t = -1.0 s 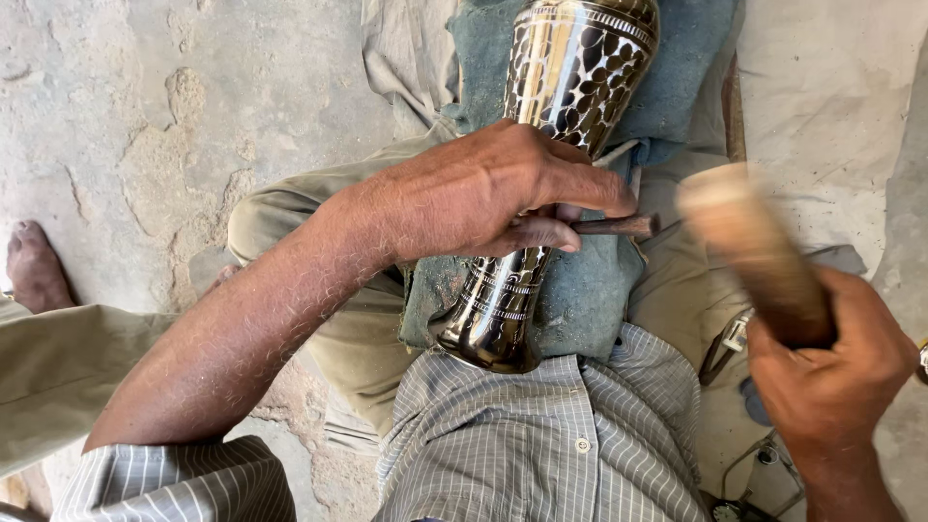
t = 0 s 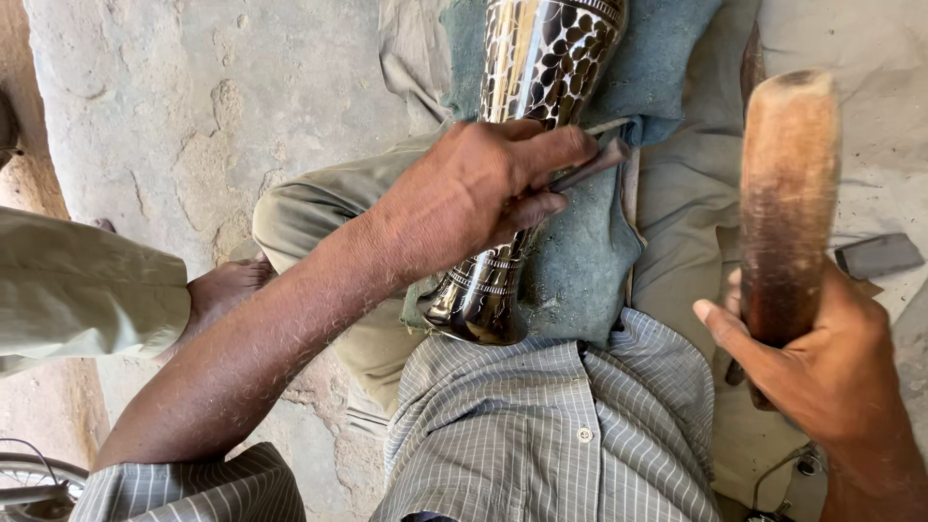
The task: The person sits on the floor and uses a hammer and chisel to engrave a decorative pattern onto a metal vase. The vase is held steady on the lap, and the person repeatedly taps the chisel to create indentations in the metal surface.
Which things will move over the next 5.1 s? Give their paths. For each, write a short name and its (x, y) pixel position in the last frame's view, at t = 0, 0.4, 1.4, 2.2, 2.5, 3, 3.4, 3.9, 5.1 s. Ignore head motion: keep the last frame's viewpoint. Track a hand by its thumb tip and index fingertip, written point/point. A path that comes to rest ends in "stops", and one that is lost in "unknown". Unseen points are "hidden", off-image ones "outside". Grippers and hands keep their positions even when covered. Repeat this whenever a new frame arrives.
wooden mallet stick: (786, 225) (705, 242) (796, 251) (698, 278) (747, 283) (819, 314) (745, 292) (772, 278) (728, 195)
metal chisel: (577, 174) (577, 184) (586, 198) (582, 211) (586, 213) (587, 214) (591, 202) (589, 204) (548, 215)
left hand: (565, 205)/(587, 154) (562, 212)/(593, 151) (561, 227)/(609, 173) (564, 233)/(621, 193) (562, 236)/(624, 196) (568, 236)/(630, 199) (565, 229)/(628, 182) (565, 226)/(621, 188) (544, 246)/(558, 190)
right hand: (704, 317)/(739, 288) (705, 308)/(736, 284) (687, 321)/(718, 303) (680, 334)/(708, 327) (679, 341)/(709, 321) (679, 337)/(706, 333) (675, 341)/(704, 326) (679, 330)/(697, 334) (753, 291)/(765, 247)

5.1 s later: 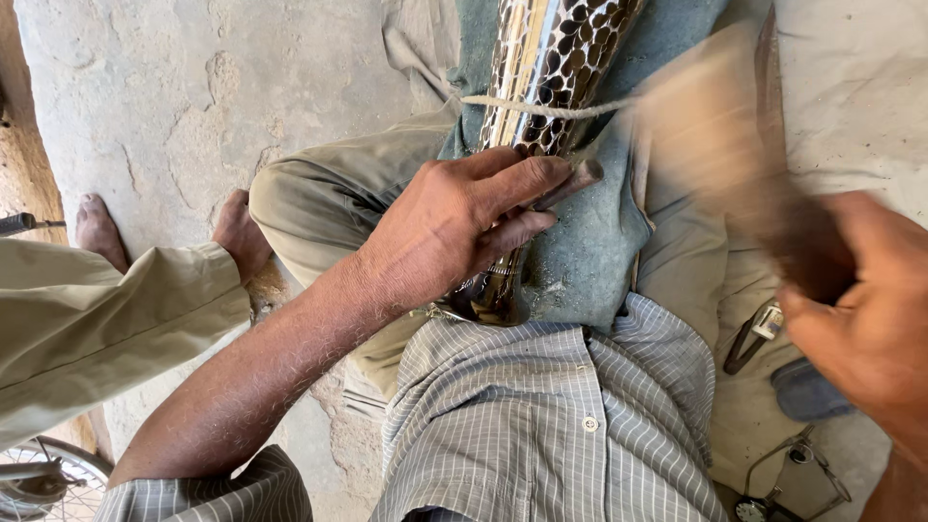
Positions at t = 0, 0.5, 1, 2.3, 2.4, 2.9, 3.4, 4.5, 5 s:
wooden mallet stick: (747, 174) (724, 211) (759, 197) (842, 234) (713, 245) (639, 276) (498, 363) hidden hidden
metal chisel: (558, 190) (565, 192) (565, 196) (571, 203) (571, 207) (432, 157) (420, 161) (516, 151) (523, 151)
left hand: (553, 223)/(570, 164) (555, 225)/(585, 159) (555, 224)/(579, 165) (559, 230)/(597, 181) (558, 232)/(594, 186) (474, 186)/(456, 159) (441, 166)/(425, 138) (538, 197)/(519, 138) (540, 192)/(527, 136)
right hand: (769, 275)/(785, 229) (766, 266)/(788, 222) (758, 271)/(786, 226) (744, 294)/(768, 263) (735, 296)/(757, 267) (607, 330)/(622, 305) (520, 340)/(524, 319) unknown

